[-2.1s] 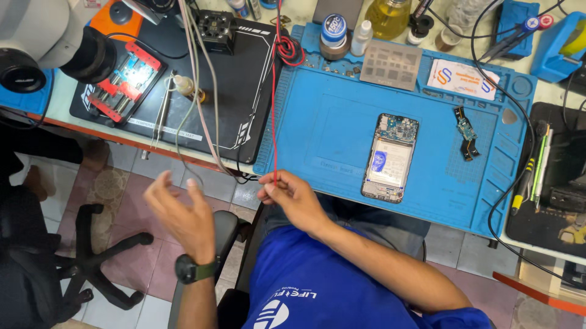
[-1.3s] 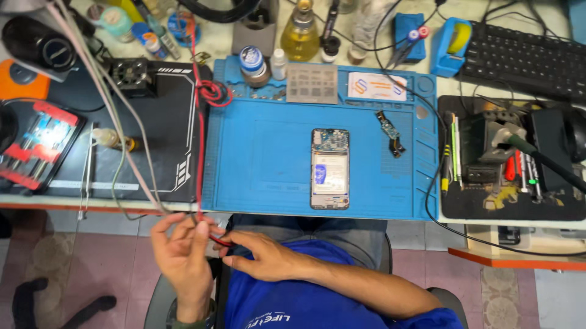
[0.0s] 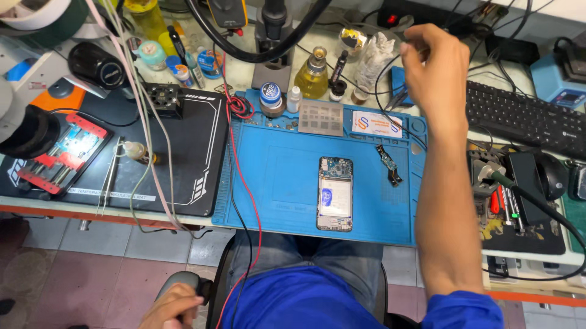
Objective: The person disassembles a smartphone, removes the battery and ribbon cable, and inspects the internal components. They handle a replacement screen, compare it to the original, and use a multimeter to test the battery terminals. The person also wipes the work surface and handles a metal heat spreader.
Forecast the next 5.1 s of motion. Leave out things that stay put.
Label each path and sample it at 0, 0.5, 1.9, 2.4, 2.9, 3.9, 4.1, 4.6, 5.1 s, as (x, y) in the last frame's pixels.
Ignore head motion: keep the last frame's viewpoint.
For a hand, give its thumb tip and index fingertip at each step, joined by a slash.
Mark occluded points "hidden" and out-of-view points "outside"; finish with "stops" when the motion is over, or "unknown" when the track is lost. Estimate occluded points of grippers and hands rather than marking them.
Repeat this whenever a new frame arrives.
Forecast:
red and black multimeter probes with leads: (233, 292) (252, 281) (267, 207) (268, 203) (281, 253) (259, 272) (263, 289) stops
crumpled white tissue: hidden hidden (303, 180) (311, 144) (321, 64) (226, 172) (202, 199) (191, 235) (188, 196)
left hand: (178, 313)/(198, 297) (188, 287)/(205, 283) (298, 186)/(298, 170) (301, 184)/(300, 166) (308, 229)/(315, 220) (278, 244)/(285, 235) (282, 258)/(288, 249) stops
right hand: (401, 48)/(403, 39) (389, 41)/(394, 38) (311, 169)/(315, 150) (327, 158)/(312, 133) (337, 79)/(326, 61) (321, 77)/(317, 64) (229, 197)/(199, 180) (214, 232)/(208, 222) (215, 198)/(201, 191)

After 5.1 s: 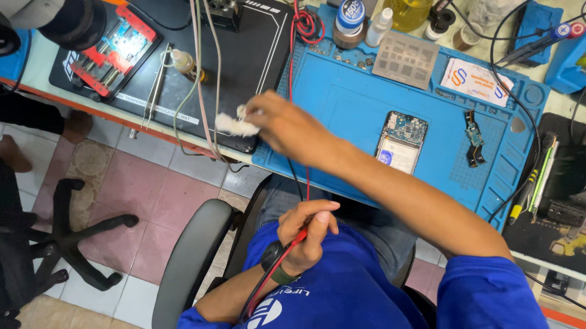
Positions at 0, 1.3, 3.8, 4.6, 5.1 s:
red and black multimeter probes with leads: (299, 238) (297, 224) (336, 116) (458, 139) (555, 158)
crumpled white tissue: (235, 124) (231, 166) (568, 163) stops
replacement phone screen stacked with a phone: hidden hidden hidden (410, 98) (455, 107)
left hand: (322, 211)/(331, 203) (319, 196)/(327, 190) unknown
right hand: (263, 133)/(249, 122) (265, 165)/(254, 153) (430, 126)/(422, 110) (422, 130)/(423, 119) (513, 175)/(531, 162)

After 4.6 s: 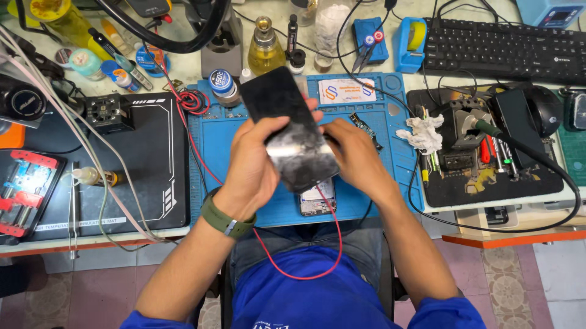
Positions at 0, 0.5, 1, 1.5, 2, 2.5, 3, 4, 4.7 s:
red and black multimeter probes with leads: (351, 142) (418, 129) (402, 122) stops
replacement phone screen stacked with a phone: (288, 130) (332, 120) (326, 168) (340, 138) (327, 152) (343, 163) (344, 170) (343, 179) (346, 183)
left hand: (282, 117)/(299, 103) (329, 88)/(337, 101) (302, 129)/(345, 127) (259, 117)/(338, 122) (336, 145)/(350, 122) (342, 158)/(366, 144) (328, 161)/(368, 157) (296, 166)/(368, 166) (300, 176)/(370, 174)
right hand: (324, 144)/(321, 136) (411, 149)/(418, 133) (363, 169)/(382, 136) (384, 140)/(383, 125) (352, 190)/(358, 172) (354, 194)/(362, 183) (355, 202)/(361, 184) (317, 235)/(326, 204) (319, 235)/(329, 207)

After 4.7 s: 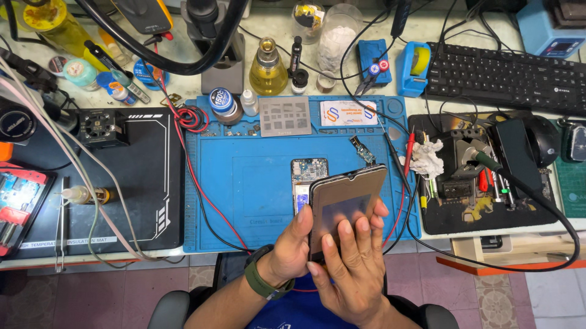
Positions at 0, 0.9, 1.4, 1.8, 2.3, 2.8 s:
replacement phone screen stacked with a phone: (345, 210) (344, 212) (329, 208) (326, 213) (323, 210) (355, 199)
left hand: (300, 205)/(370, 203) (296, 210)/(369, 205) (281, 193)/(360, 197) (280, 178)/(360, 185) (279, 179)/(359, 181) (279, 172)/(377, 176)
right hand: (315, 259)/(327, 232) (312, 260)/(324, 235) (306, 264)/(317, 237) (375, 270)/(393, 260) (351, 255)/(347, 250) (376, 237)/(367, 236)

